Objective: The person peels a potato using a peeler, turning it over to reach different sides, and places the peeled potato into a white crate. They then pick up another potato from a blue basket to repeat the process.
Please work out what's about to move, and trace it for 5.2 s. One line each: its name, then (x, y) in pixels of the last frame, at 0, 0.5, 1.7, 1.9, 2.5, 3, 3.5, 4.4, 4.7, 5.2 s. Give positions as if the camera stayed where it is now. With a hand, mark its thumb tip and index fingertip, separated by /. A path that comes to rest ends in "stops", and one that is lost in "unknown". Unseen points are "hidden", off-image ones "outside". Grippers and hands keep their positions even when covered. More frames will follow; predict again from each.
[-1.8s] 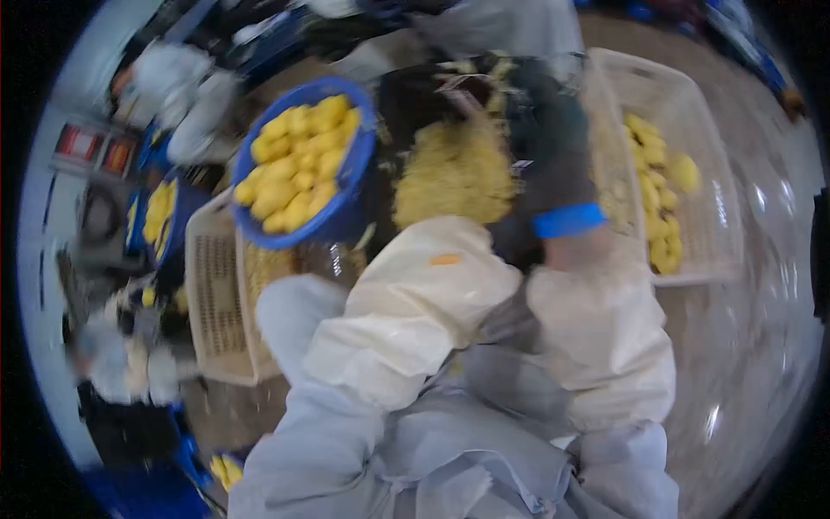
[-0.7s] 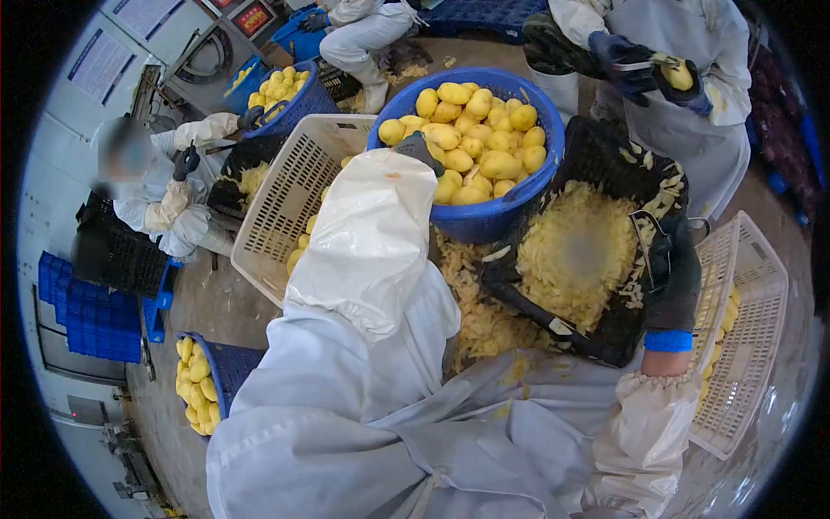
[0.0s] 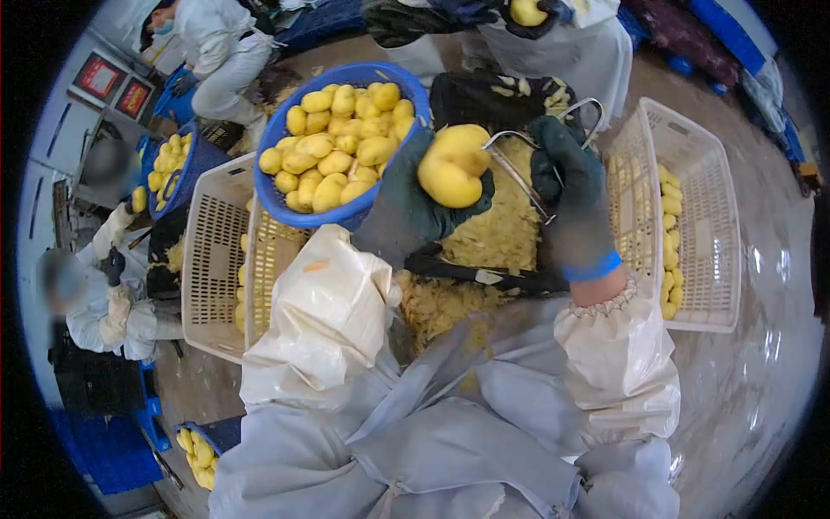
metal peeler: (538, 158) (524, 169) (590, 147) (592, 134) (623, 167) (616, 157) (592, 135) (513, 132) (527, 129) (477, 144)
large knobby yellow potato: (454, 165) (475, 189) (517, 242) hidden hidden hidden (520, 154) (466, 147) (469, 158) (458, 163)
left hand: (424, 133)/(461, 134) (480, 210)/(495, 171) (483, 209)/(480, 196) (503, 233)/(499, 227) (510, 211)/(507, 201) (505, 183)/(502, 170) (511, 131)/(528, 131) (435, 135)/(460, 112) (450, 140)/(460, 115) (435, 140)/(465, 129)
right hand: (553, 127)/(538, 129) (535, 131)/(526, 143) (620, 122)/(607, 127) (625, 129)/(611, 134) (640, 136)/(621, 153) (630, 130)/(610, 144) (614, 112)/(606, 115) (538, 104)/(518, 98) (547, 102)/(529, 102) (483, 122)/(484, 117)

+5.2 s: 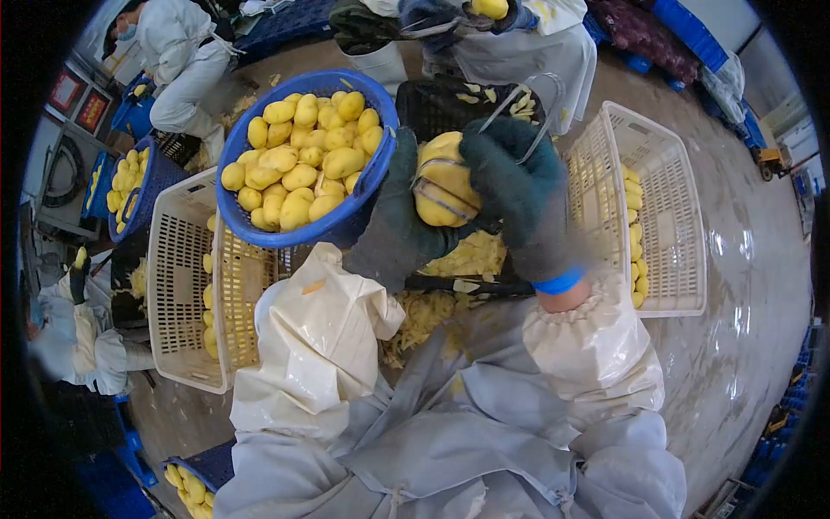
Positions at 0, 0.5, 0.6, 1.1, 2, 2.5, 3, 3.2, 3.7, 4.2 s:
metal peeler: (473, 162) (488, 166) (556, 136) (500, 146) (519, 159) (530, 153) (532, 152) (518, 158) (537, 144) (534, 146)
large knobby yellow potato: (446, 179) (459, 189) (460, 208) (455, 209) (469, 228) (471, 235) (468, 224) (468, 218) (463, 211) (457, 208)
left hand: (425, 157)/(451, 143) (425, 148)/(465, 152) (425, 164)/(466, 170) (424, 166)/(455, 170) (474, 257)/(473, 205) (469, 266)/(465, 199) (459, 236)/(470, 196) (454, 225)/(477, 198) (439, 176)/(474, 180) (431, 166)/(476, 178)
right hand: (481, 141)/(479, 134) (503, 127)/(496, 130) (556, 109)/(550, 110) (515, 127)/(508, 129) (530, 125)/(514, 131) (531, 131)/(512, 133) (527, 151)/(521, 129) (529, 134)/(520, 136) (549, 120)/(536, 126) (549, 122)/(535, 124)

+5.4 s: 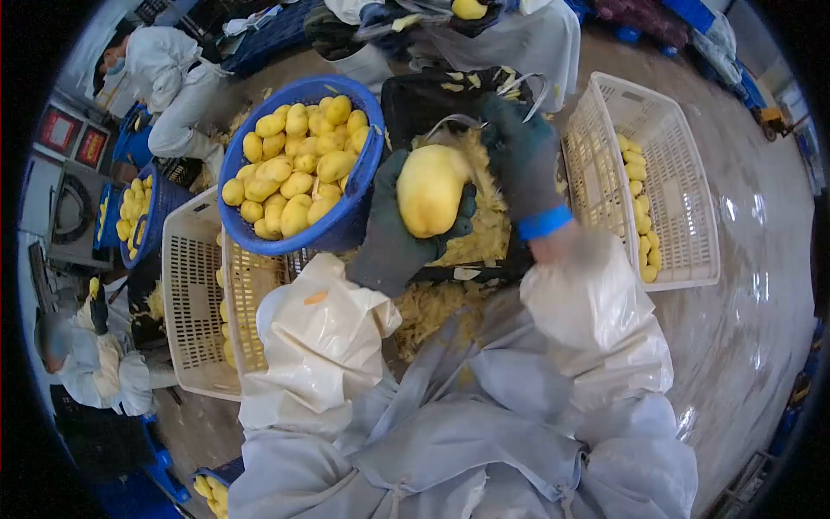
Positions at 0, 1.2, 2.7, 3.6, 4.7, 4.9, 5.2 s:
metal peeler: (480, 130) (479, 141) (534, 129) (502, 128) (491, 140) (517, 128) (516, 127)
left hand: (408, 160)/(451, 158) (387, 152)/(452, 158) (392, 163)/(440, 163) (395, 160)/(450, 161) (451, 210)/(414, 153) (450, 210)/(411, 154) (428, 187)/(450, 161)
right hand: (502, 102)/(497, 107) (502, 104)/(493, 114) (531, 92)/(521, 99) (505, 100)/(500, 112) (510, 104)/(502, 124) (524, 98)/(515, 107) (521, 99)/(514, 108)

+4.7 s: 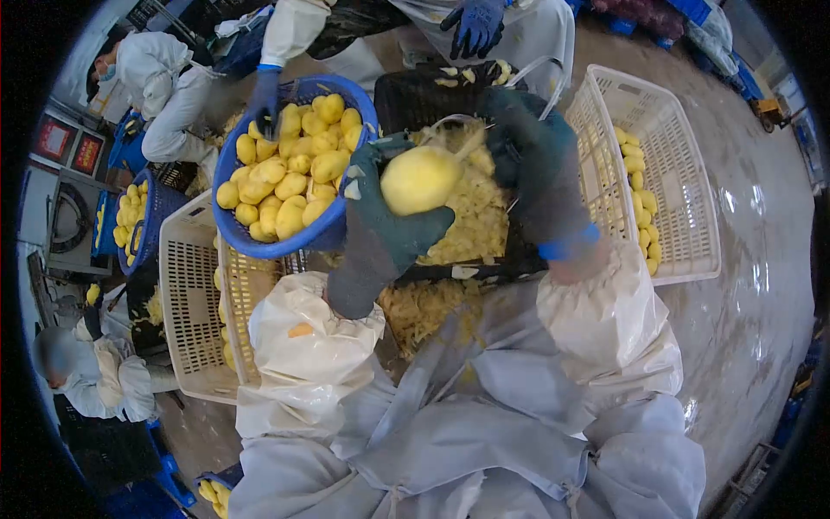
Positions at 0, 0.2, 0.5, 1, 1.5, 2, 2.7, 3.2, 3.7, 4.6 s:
metal peeler: (486, 136) (513, 124) (512, 123) (448, 184) (465, 148) (494, 134) (475, 162) (467, 153) (520, 117) (502, 126)
large knobby yellow potato: (420, 180) (424, 181) (431, 193) (419, 191) (428, 199) (434, 193) (444, 188) (427, 189) (438, 194) (433, 195)
left hand: (446, 210)/(406, 151) (445, 210)/(403, 153) (421, 187)/(444, 159) (416, 190)/(421, 156) (414, 187)/(451, 171) (404, 160)/(457, 161) (431, 188)/(458, 172) (372, 157)/(440, 168) (394, 166)/(455, 174) (371, 164)/(451, 174)
right hand: (505, 99)/(497, 120) (520, 92)/(510, 102) (516, 93)/(509, 103) (453, 132)/(448, 148) (487, 123)/(478, 118) (485, 108)/(496, 99) (483, 121)/(478, 139) (490, 112)/(477, 131) (518, 90)/(516, 93) (513, 98)/(506, 109)

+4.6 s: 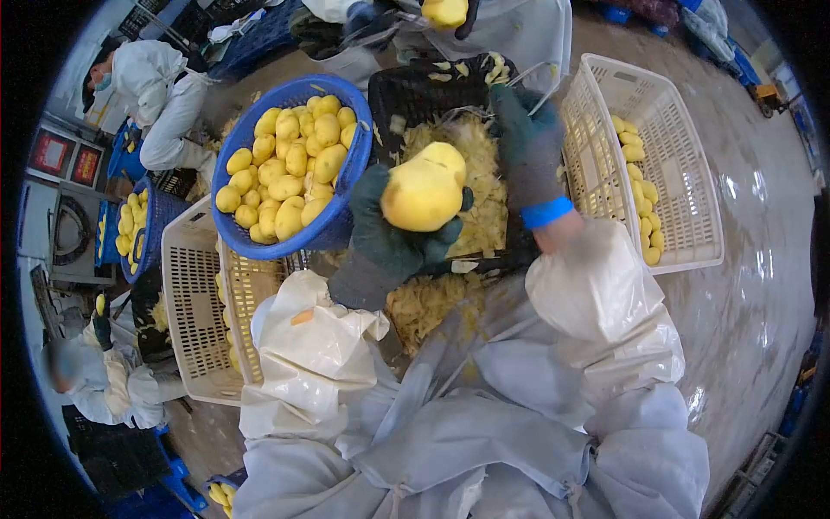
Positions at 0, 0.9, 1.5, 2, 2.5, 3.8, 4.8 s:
metal peeler: (493, 117) (518, 99) (494, 111) (511, 106) (503, 113) (498, 118) (508, 111)
large knobby yellow potato: (425, 189) (429, 193) (437, 190) (448, 202) (442, 177) (425, 188) (450, 193)
left hand: (362, 161)/(444, 168) (371, 162)/(452, 168) (406, 190)/(441, 159) (424, 203)/(453, 167) (407, 171)/(454, 160) (359, 174)/(446, 165) (444, 217)/(463, 169)
right hand: (502, 88)/(497, 99) (520, 74)/(513, 83) (505, 88)/(499, 96) (529, 69)/(518, 79) (528, 76)/(513, 90) (524, 79)/(504, 88) (532, 73)/(515, 82)

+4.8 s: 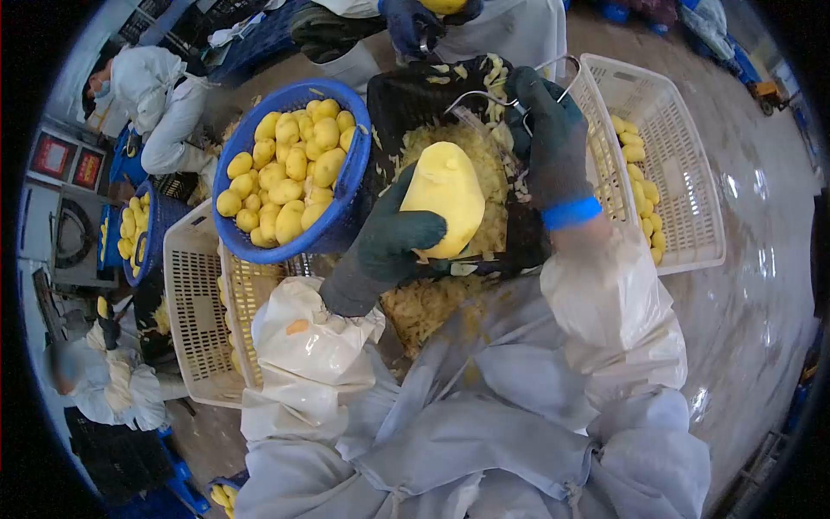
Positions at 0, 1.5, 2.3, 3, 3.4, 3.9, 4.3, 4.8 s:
metal peeler: (503, 114) (502, 123) (515, 109) (496, 119) (468, 132) (494, 111) (467, 143) (473, 136)
large knobby yellow potato: (445, 199) (421, 193) (440, 209) (453, 179) (454, 202) (434, 194) (430, 184) (428, 189)
left hand: (437, 223)/(459, 174) (388, 158)/(453, 173) (421, 189)/(462, 198) (475, 219)/(441, 144) (445, 205)/(468, 191) (434, 200)/(461, 173) (456, 227)/(437, 170) (453, 231)/(417, 158)
right hand: (527, 76)/(510, 85) (518, 84)/(506, 92) (511, 92)/(516, 84) (490, 100)/(479, 113) (471, 108)/(467, 114) (509, 81)/(495, 90) (471, 107)/(464, 118) (479, 100)/(477, 115)

